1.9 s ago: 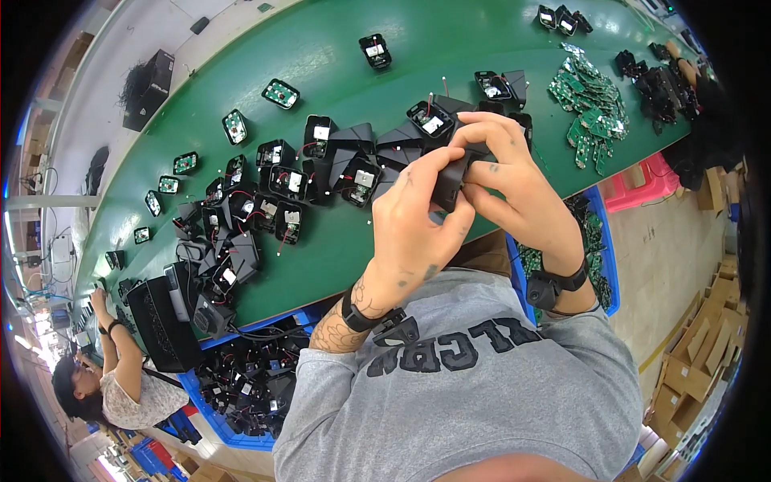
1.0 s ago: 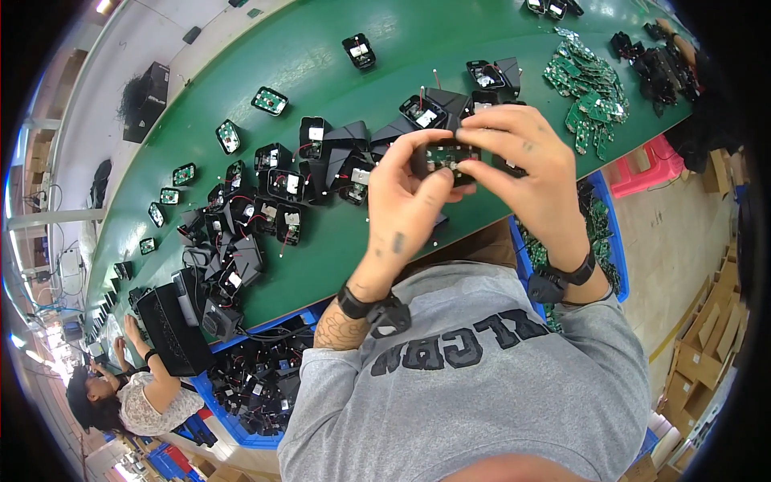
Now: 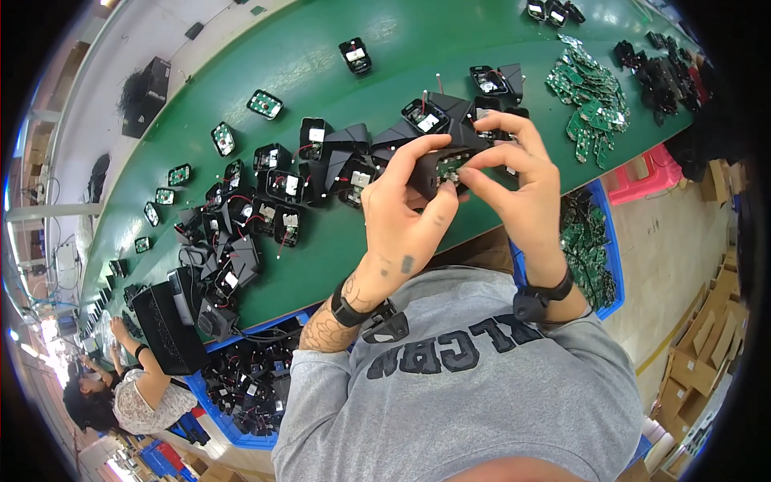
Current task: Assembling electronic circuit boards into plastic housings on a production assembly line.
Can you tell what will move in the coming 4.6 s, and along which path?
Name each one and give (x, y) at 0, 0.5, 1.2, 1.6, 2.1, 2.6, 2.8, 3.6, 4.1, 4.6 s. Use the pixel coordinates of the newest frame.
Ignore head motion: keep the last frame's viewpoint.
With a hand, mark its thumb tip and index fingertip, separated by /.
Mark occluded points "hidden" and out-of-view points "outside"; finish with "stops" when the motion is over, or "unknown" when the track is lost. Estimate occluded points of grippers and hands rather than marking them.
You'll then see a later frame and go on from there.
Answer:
black plastic housing with green circuit board: (443, 170) (483, 120) (289, 76) (278, 94) stops
black plastic housing: (354, 55) (354, 55) (354, 55) (348, 55) (422, 166) (421, 183) (424, 183) (430, 191) (442, 197) (415, 182)
green circuit board: hidden hidden (575, 135) (573, 131) (517, 155) (450, 200) (453, 197) (439, 187) (446, 194) (419, 180)
left hand: (449, 184)/(442, 141) (434, 140)/(432, 94) (338, 57)/(325, 53) (348, 53)/(340, 45) (429, 179)/(418, 122) (433, 192)/(422, 133) (434, 191)/(425, 133) (450, 219)/(424, 137) (452, 221)/(430, 142) (446, 196)/(407, 142)
right hand: (467, 176)/(471, 169) (479, 192)/(458, 143) (574, 145)/(584, 129) (573, 143)/(583, 121) (528, 139)/(511, 115) (461, 175)/(463, 163) (465, 170)/(467, 158) (458, 171)/(455, 157) (445, 200)/(437, 154) (442, 197)/(443, 184)

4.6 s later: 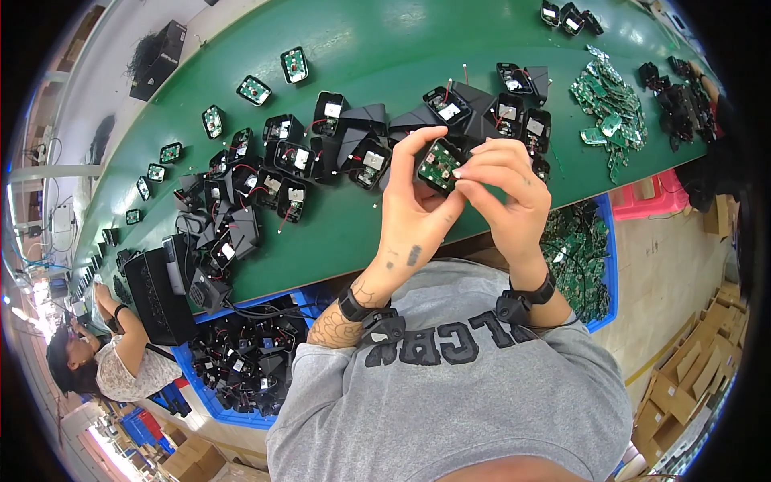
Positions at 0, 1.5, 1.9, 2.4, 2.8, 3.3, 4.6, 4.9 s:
black plastic housing: (442, 166) (443, 181) (448, 177) (457, 184) (435, 160) (440, 76) (358, 37) (358, 37)
green circuit board: (441, 166) (458, 183) (457, 183) (455, 184) (438, 163) (445, 81) (359, 34) (359, 34)
left hand: (466, 187)/(433, 126) (452, 200)/(435, 164) (463, 192)/(447, 158) (438, 169)/(455, 164) (455, 171)/(436, 138) (466, 80)/(449, 47) unknown
right hand: (461, 187)/(466, 174) (474, 198)/(474, 190) (478, 186)/(478, 179) (502, 204)/(488, 183) (474, 176)/(479, 163) (481, 118)/(487, 75) unknown

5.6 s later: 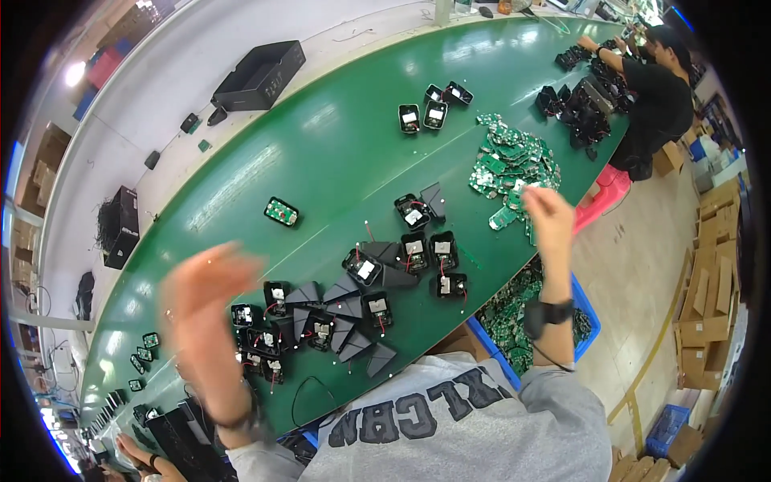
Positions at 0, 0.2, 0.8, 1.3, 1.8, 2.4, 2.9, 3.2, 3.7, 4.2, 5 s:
black plastic housing: (434, 201) (434, 201) (387, 248) (348, 243) (359, 244) (337, 242) (343, 245) (345, 247) (347, 249) (350, 256) (342, 258)
green circuit board: hidden hidden hidden (492, 180) (418, 240) (387, 265) (374, 268) (372, 273) (375, 277) (375, 277) (430, 279)
left hand: (199, 348)/(195, 309) (373, 232)/(369, 212) (399, 257)/(382, 224) (320, 231)/(346, 212) (342, 245)/(344, 207) (344, 251)/(326, 209) (350, 256)/(332, 214) (350, 257)/(335, 216) (351, 260)/(338, 218) (356, 269)/(344, 223) (355, 274)/(337, 228)
right hand: (527, 192)/(525, 187) (456, 202)/(460, 193) (414, 274)/(411, 262) (488, 187)/(488, 176) (433, 242)/(421, 229) (394, 275)/(393, 218) (384, 280)/(379, 233) (382, 286)/(376, 243) (383, 291)/(379, 246) (384, 290)/(385, 242) (417, 266)/(421, 237)

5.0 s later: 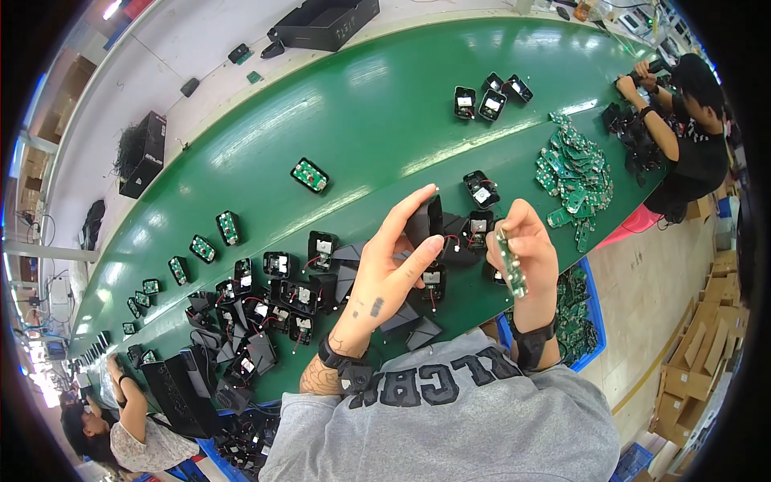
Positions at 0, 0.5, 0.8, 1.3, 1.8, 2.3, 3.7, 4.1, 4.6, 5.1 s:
black plastic housing: (425, 223) (427, 226) (426, 229) (427, 232) (396, 231) (422, 230) (427, 237) (438, 237) (437, 233) (426, 222)
green circuit board: (511, 264) (458, 261) (456, 257) (452, 248) (469, 254) (456, 282) (463, 246) (454, 260) (449, 246) (437, 224)
left hand: (440, 242)/(425, 190) (441, 246)/(430, 194) (440, 247)/(429, 195) (435, 251)/(429, 200) (401, 230)/(398, 193) (414, 232)/(417, 196) (435, 246)/(434, 202) (435, 249)/(442, 207) (421, 245)/(435, 198) (409, 237)/(418, 185)
right hand: (504, 248)/(509, 221) (480, 253)/(487, 235) (475, 244)/(479, 228) (476, 229)/(480, 213) (482, 233)/(474, 220) (447, 260)/(436, 258) (485, 228)/(481, 211) (474, 236)/(468, 219) (475, 234)/(473, 217) (464, 225)/(472, 208)

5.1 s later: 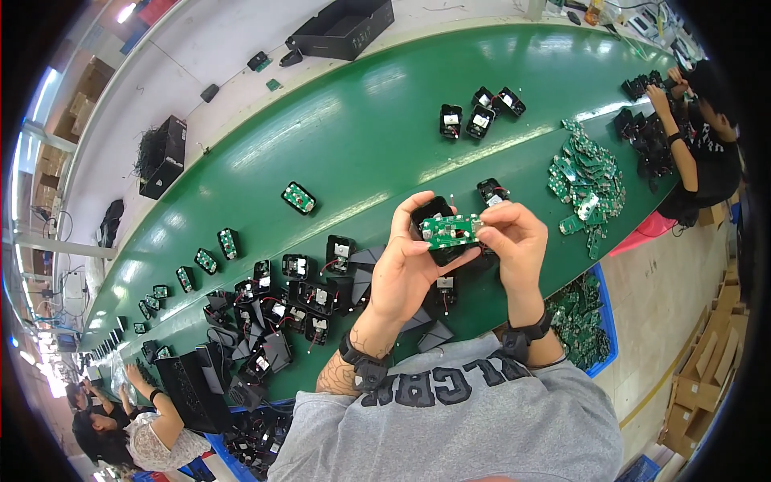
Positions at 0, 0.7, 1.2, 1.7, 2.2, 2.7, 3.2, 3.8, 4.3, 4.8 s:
black plastic housing: (440, 229) (424, 217) (450, 234) (452, 247) (429, 234) (432, 242) (429, 256) (426, 244) (430, 244) (444, 246)
green circuit board: (451, 231) (424, 217) (449, 234) (450, 246) (428, 233) (432, 242) (428, 256) (429, 245) (436, 247) (447, 251)
left hand: (423, 243)/(433, 193) (435, 226)/(409, 177) (452, 255)/(435, 185) (452, 268)/(448, 217) (435, 256)/(420, 213) (443, 261)/(433, 218) (437, 262)/(427, 226) (429, 254)/(413, 228) (431, 261)/(429, 230) (439, 260)/(443, 228)
right hand: (477, 232)/(484, 217) (441, 250)/(462, 237) (452, 231)/(442, 198) (450, 246)/(445, 213) (447, 266)/(438, 244) (447, 262)/(446, 257) (460, 263)/(453, 264) (451, 258)/(450, 251) (453, 254)/(461, 253) (458, 259)/(468, 260)

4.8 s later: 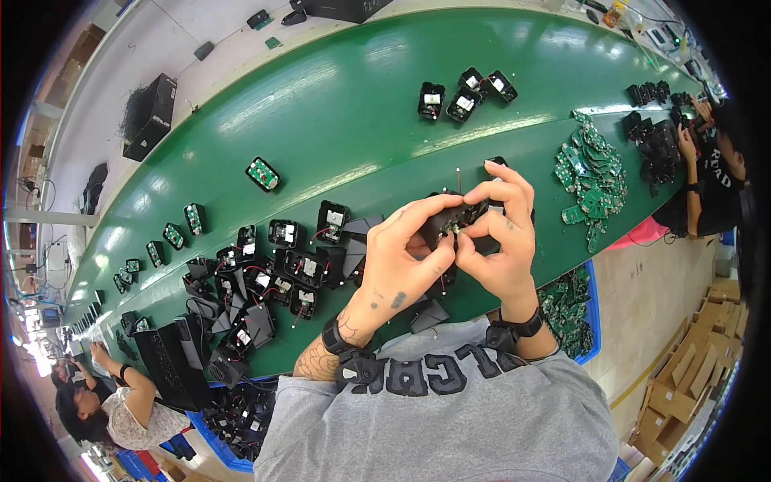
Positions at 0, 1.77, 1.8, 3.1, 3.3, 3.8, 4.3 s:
black plastic housing: (452, 221) (442, 238) (442, 240) (435, 204) (440, 200) (332, 125) (317, 134)
green circuit board: (455, 225) (439, 238) (441, 240) (442, 207) (443, 204) (334, 124) (315, 132)
left hand: (445, 235)/(453, 200) (422, 227)/(443, 231) (424, 227)/(444, 232) (439, 223)/(431, 172) (443, 219)/(432, 169) (324, 127)/(320, 103) (397, 102)/(391, 89)
right hand: (466, 236)/(477, 238) (483, 254)/(467, 250) (484, 254)/(466, 249) (450, 217)/(454, 208) (455, 220)/(455, 206) (569, 213)/(571, 201) (573, 218)/(576, 212)

